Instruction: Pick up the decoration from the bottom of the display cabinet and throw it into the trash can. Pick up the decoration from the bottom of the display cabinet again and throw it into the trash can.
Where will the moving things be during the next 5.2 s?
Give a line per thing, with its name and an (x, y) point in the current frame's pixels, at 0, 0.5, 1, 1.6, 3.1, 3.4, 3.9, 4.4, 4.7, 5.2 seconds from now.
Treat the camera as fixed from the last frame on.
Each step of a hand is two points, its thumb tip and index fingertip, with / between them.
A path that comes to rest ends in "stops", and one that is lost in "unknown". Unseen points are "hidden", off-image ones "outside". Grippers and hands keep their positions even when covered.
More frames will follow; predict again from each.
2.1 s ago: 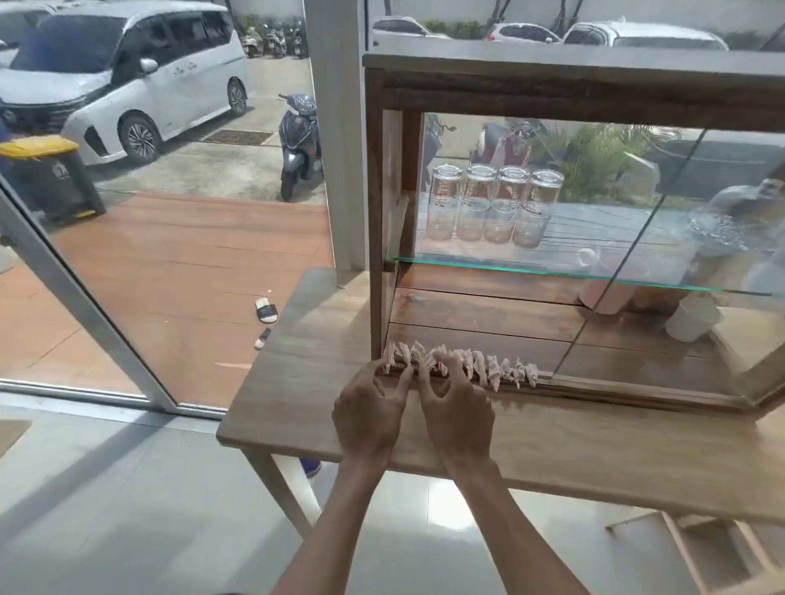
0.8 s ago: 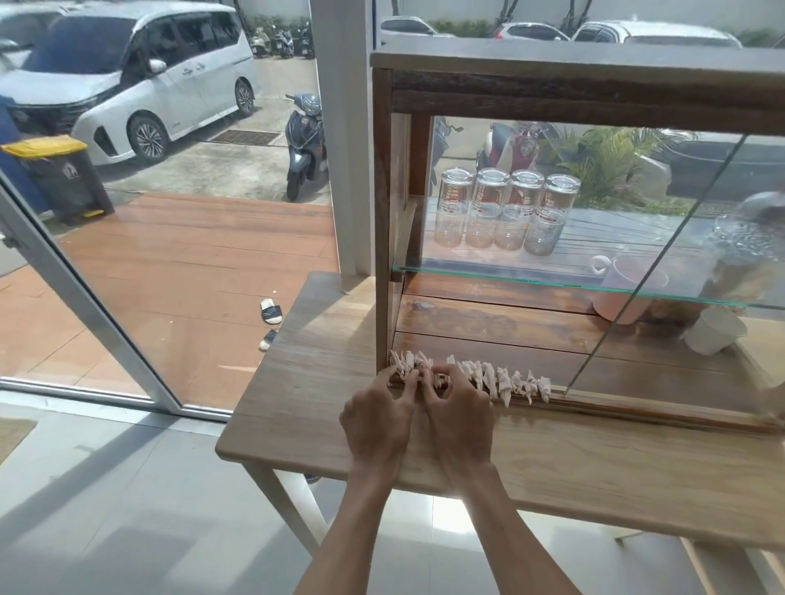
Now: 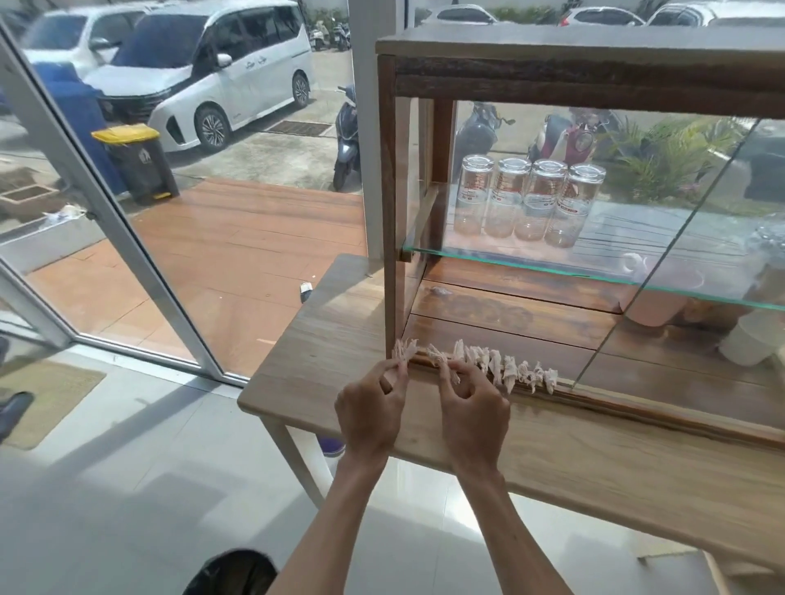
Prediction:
small bunch of pale twisted paper pieces: (404, 352) (317, 448) outside outside hidden hidden hidden hidden hidden hidden
small bunch of pale twisted paper pieces: (438, 356) (357, 426) (165, 554) outside hidden hidden hidden hidden hidden hidden
small bunch of pale twisted paper pieces: (504, 369) (504, 369) (504, 369) (504, 369) (504, 369) (504, 369) (504, 369) (493, 361) (485, 360) (483, 361)
left hand: (406, 365)/(402, 364) (323, 468)/(316, 461) outside outside (301, 439)/(301, 425) (384, 409)/(384, 405) (469, 366)/(448, 358) (473, 363)/(462, 364) (464, 361)/(461, 362) (459, 366)/(460, 368)
right hand: (440, 364)/(444, 362) (364, 437)/(369, 429) (178, 553)/(186, 546) outside (376, 438)/(371, 429) (467, 424)/(463, 414) (481, 372)/(501, 360) (473, 369)/(492, 362) (474, 369)/(482, 366) (476, 374)/(480, 373)

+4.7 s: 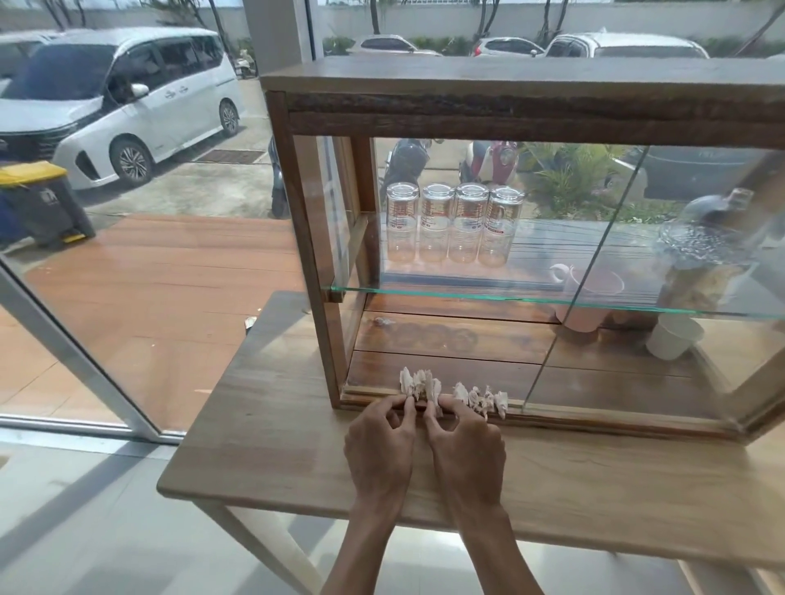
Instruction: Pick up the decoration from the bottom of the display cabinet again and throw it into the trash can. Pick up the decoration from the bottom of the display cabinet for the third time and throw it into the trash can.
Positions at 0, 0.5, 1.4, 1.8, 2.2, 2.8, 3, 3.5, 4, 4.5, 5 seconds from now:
small bunch of pale twisted paper pieces: (412, 384) (407, 387) (234, 471) outside outside outside outside hidden hidden hidden hidden
small bunch of pale twisted paper pieces: (435, 393) (433, 395) (275, 466) outside outside outside outside hidden hidden hidden hidden
left hand: (414, 397)/(411, 397) (409, 403)/(410, 405) (222, 490)/(223, 489) outside outside outside outside outside (266, 474)/(261, 464) (436, 422)/(428, 414) (484, 399)/(463, 398)
right hand: (425, 403)/(433, 398) (428, 409)/(431, 406) (290, 474)/(295, 465) outside/(143, 590) outside outside outside outside/(130, 593) (342, 461)/(345, 446) (495, 415)/(507, 402) (479, 404)/(508, 392)

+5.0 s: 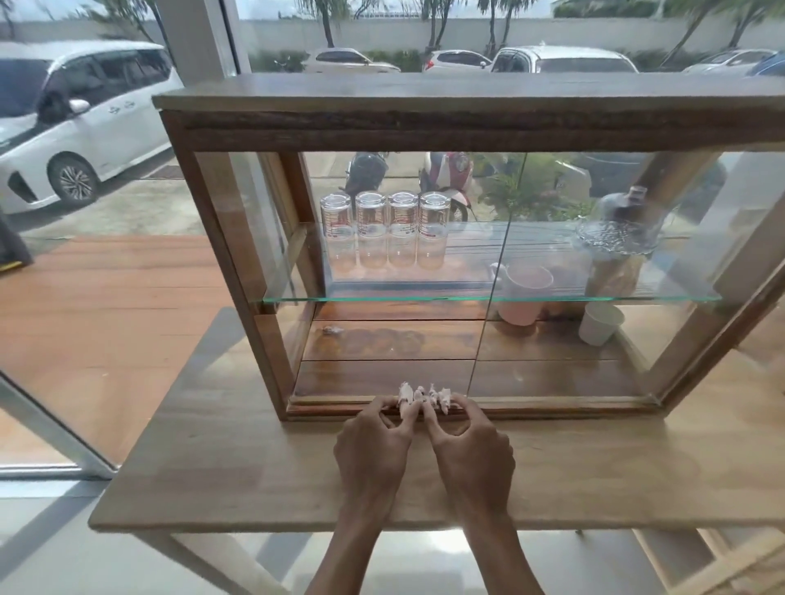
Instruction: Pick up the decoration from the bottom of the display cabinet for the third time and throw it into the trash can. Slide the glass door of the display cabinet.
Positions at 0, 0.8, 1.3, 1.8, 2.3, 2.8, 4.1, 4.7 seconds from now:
small bunch of pale twisted paper pieces: (411, 394) (414, 393) (401, 396) (310, 464) outside outside hidden hidden
small bunch of pale twisted paper pieces: (440, 397) (436, 396) (435, 397) (372, 454) outside outside hidden hidden
left hand: (423, 397)/(405, 399) (420, 396)/(414, 396) (407, 401)/(404, 403) (308, 481)/(306, 479) outside outside outside (435, 486)/(429, 457)
right hand: (420, 403)/(449, 389) (431, 402)/(439, 399) (432, 406)/(439, 402) (367, 465)/(374, 457) outside outside outside/(172, 594) (501, 480)/(489, 470)

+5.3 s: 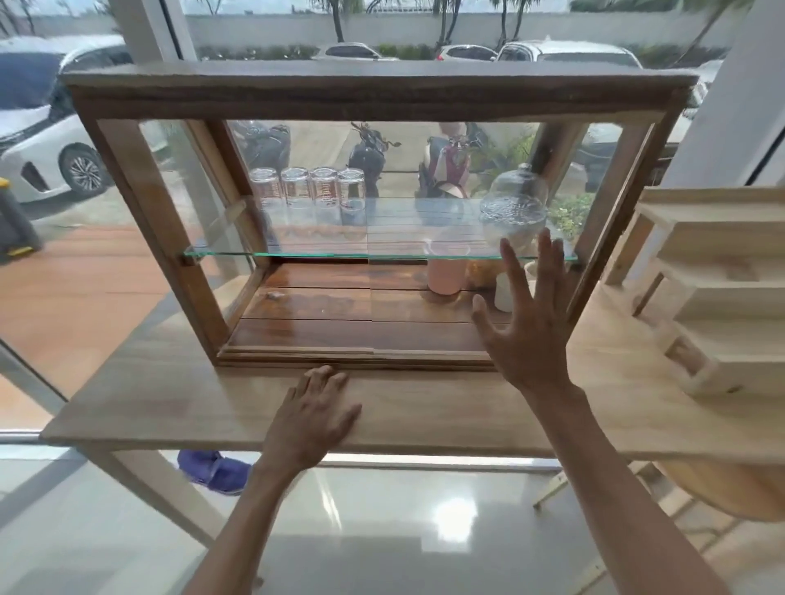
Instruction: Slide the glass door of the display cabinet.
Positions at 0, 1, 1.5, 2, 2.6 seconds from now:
sliding glass cabinet door: (478, 245) (408, 247) (399, 253) (398, 253) (314, 251)
right hand: (481, 296)/(509, 239) (391, 319)/(422, 245) (441, 308)/(460, 254) (456, 303)/(497, 261) (384, 309)/(414, 263)

